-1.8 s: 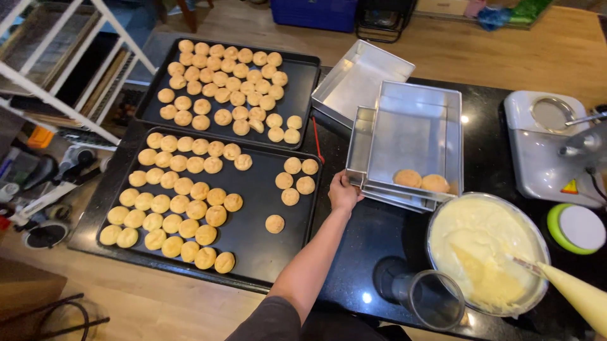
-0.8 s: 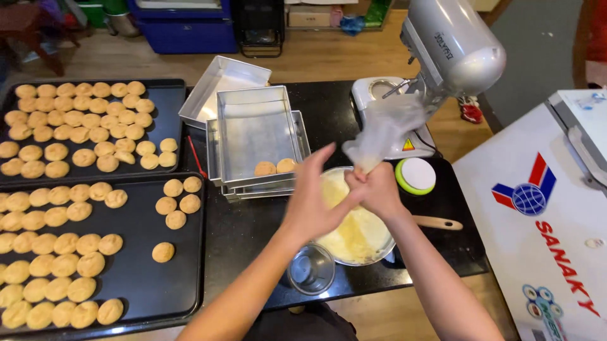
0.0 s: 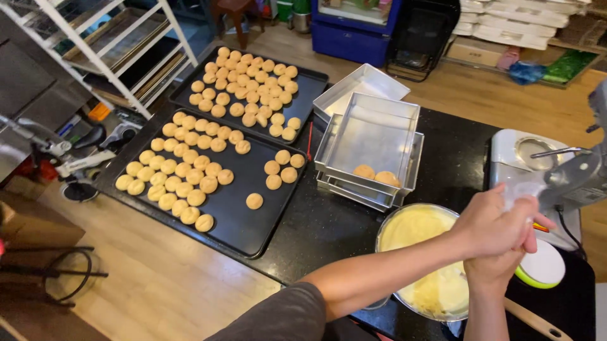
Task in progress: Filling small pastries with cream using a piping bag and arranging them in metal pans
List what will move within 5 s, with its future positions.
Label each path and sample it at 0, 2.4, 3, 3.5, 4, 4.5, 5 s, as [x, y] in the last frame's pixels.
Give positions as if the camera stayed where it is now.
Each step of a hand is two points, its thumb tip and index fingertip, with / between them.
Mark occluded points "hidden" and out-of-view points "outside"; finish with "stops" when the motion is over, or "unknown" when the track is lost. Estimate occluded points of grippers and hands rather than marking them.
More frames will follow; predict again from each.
piping bag of cream: [507, 223] [361, 226] [447, 284] [501, 322] [517, 316] [521, 311] [517, 304]
small round pastry: [254, 201] [254, 201] [260, 192] [305, 204] [382, 228] [426, 248] [431, 253]
left hand: [535, 198]/[519, 250] [242, 196]/[235, 185] [246, 180]/[257, 178] [292, 194]/[302, 187] [376, 215]/[381, 210] [429, 238]/[425, 232] [440, 247]/[432, 240]
right hand: [529, 222]/[518, 244] [317, 116]/[322, 114] unknown

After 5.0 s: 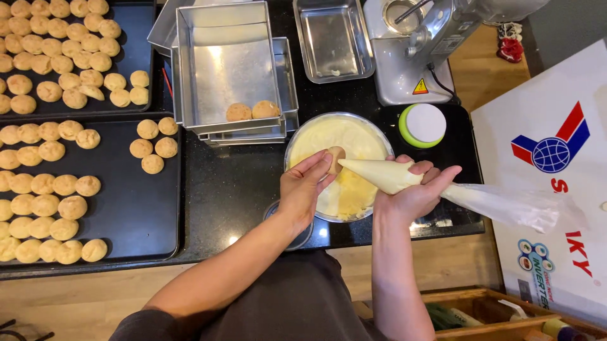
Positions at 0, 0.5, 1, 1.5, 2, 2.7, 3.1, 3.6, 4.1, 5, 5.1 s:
piping bag of cream: [406, 178] [401, 173] [400, 172] [399, 173] [401, 176] [402, 179] [406, 180] [408, 181] [414, 184] [452, 205] [453, 206]
small round pastry: [335, 159] [332, 158] [334, 158] [334, 157] [334, 160] [336, 163] [337, 162] [337, 163] [341, 165] [349, 227] [354, 218]
left hand: [332, 156]/[326, 150] [328, 154]/[323, 149] [328, 153]/[323, 148] [327, 154]/[322, 149] [328, 158]/[323, 153] [331, 160]/[325, 155] [346, 175]/[329, 153] [341, 177]/[331, 153] [350, 179]/[340, 152] [348, 240]/[356, 220] [357, 231]/[361, 209]
right hand: [456, 167]/[423, 189] [450, 155]/[417, 180] [447, 152]/[416, 178] [446, 153]/[416, 179] [443, 154]/[414, 181] [446, 157]/[418, 185] [450, 161]/[424, 186] [450, 159]/[424, 184] [456, 164]/[430, 188] [500, 193]/[472, 214] [502, 194]/[473, 214]

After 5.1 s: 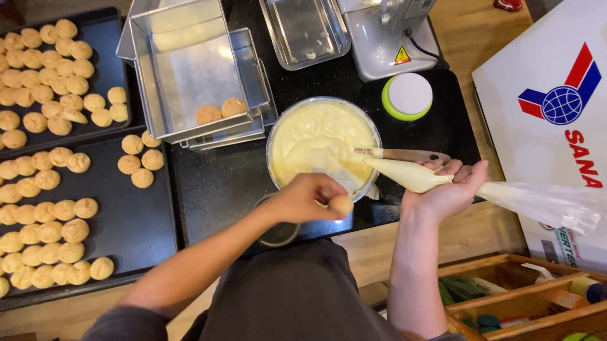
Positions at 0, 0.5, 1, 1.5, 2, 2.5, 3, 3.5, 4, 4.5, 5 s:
piping bag of cream: [433, 179] [404, 168] [395, 187] [424, 201] [404, 185] [401, 175] [407, 163] [377, 156] [332, 158] [341, 164] [354, 160]
small round pastry: [340, 205] [311, 149] [288, 153] [170, 99] [172, 113] [174, 124] stops
small round pastry: [142, 178] [142, 178] [142, 178] [142, 178] [136, 179] [131, 180] [125, 181] [124, 180] [242, 164] [255, 168] [264, 167]
left hand: [340, 219]/[342, 195] [305, 153]/[305, 142] [282, 153]/[281, 143] [179, 109]/[165, 95] [169, 122]/[177, 115] [153, 95]/[145, 96] [136, 177]/[135, 180] [124, 177]/[120, 177] [228, 171]/[237, 149] [256, 185]/[252, 154] [267, 181]/[258, 152]
right hand: [483, 159]/[455, 185] [451, 144]/[426, 171] [442, 170]/[406, 187] [472, 191]/[439, 201] [451, 167]/[424, 187] [445, 157]/[420, 178] [429, 146]/[424, 162] [414, 127]/[392, 153] [386, 114]/[355, 160] [397, 121]/[357, 171] [398, 118]/[371, 161]

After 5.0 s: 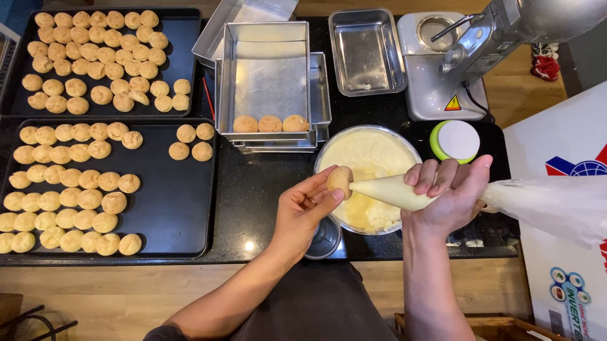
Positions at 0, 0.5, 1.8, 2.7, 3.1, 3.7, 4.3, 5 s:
piping bag of cream: [432, 193] [434, 195] [446, 194] [456, 204] [486, 218] [496, 228] [489, 218] [414, 137]
small round pastry: [340, 182] [343, 183] [355, 179] [365, 182] [378, 213] [388, 209] [294, 87] [296, 103]
left hand: [342, 195]/[334, 167] [346, 196]/[338, 167] [359, 192]/[350, 166] [370, 196]/[362, 171] [373, 227]/[382, 204] [388, 219]/[390, 205] [302, 93]/[292, 85] [445, 151]/[435, 114]
right hand: [487, 165]/[449, 198] [485, 166]/[450, 199] [480, 164]/[455, 195] [494, 180]/[466, 206] [535, 199]/[504, 221] [551, 214]/[516, 234] [534, 202]/[506, 223] [402, 155]/[414, 169]

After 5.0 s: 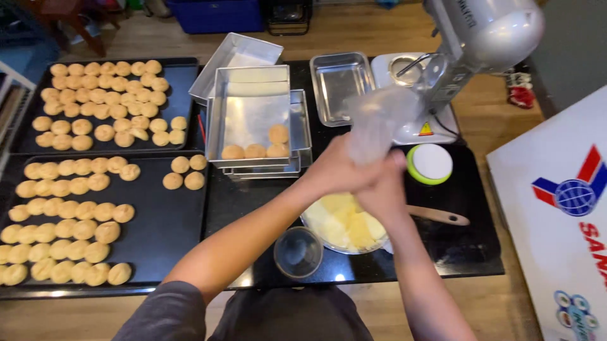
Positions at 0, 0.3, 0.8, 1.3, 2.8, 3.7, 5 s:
piping bag of cream: [375, 156] [360, 146] [398, 169] [422, 224] [386, 203] [410, 206] [416, 209]
small round pastry: [193, 180] [193, 180] [193, 180] [193, 180] [300, 191] [322, 197] [334, 201]
left hand: [395, 165]/[389, 136] [379, 127]/[402, 144] [403, 150]/[421, 169] [229, 194]/[230, 193] [286, 195]/[291, 179] [326, 210]/[318, 185] [337, 215]/[327, 189]
right hand: [370, 174]/[380, 185] [368, 161]/[358, 168] [393, 177]/[388, 178] [452, 203]/[433, 220] [421, 177]/[391, 209] [436, 176]/[408, 210] [439, 179]/[415, 214]

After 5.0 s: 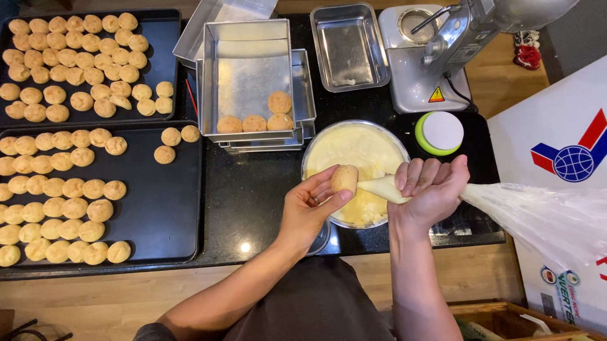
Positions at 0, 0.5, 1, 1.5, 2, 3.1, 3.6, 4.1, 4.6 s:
piping bag of cream: [436, 189] [440, 191] [447, 194] [458, 198] [480, 210] [461, 205] [451, 207] [345, 220] [303, 239]
small round pastry: [344, 180] [349, 179] [359, 185] [364, 187] [368, 199] [253, 88] [257, 103] [249, 101] [249, 101]
left hand: [349, 196]/[336, 166] [355, 194]/[342, 165] [367, 194]/[357, 170] [378, 195]/[368, 174] [378, 215]/[376, 186] [264, 100]/[260, 81] [264, 100]/[264, 94] [210, 124]/[208, 117] [269, 246]/[275, 205]
right hand: [465, 158]/[435, 194] [467, 160]/[439, 194] [477, 168]/[446, 195] [482, 174]/[453, 199] [509, 188]/[475, 210] [486, 180]/[460, 208] [466, 182]/[443, 209] [307, 208]/[298, 208] [285, 243]/[290, 221]

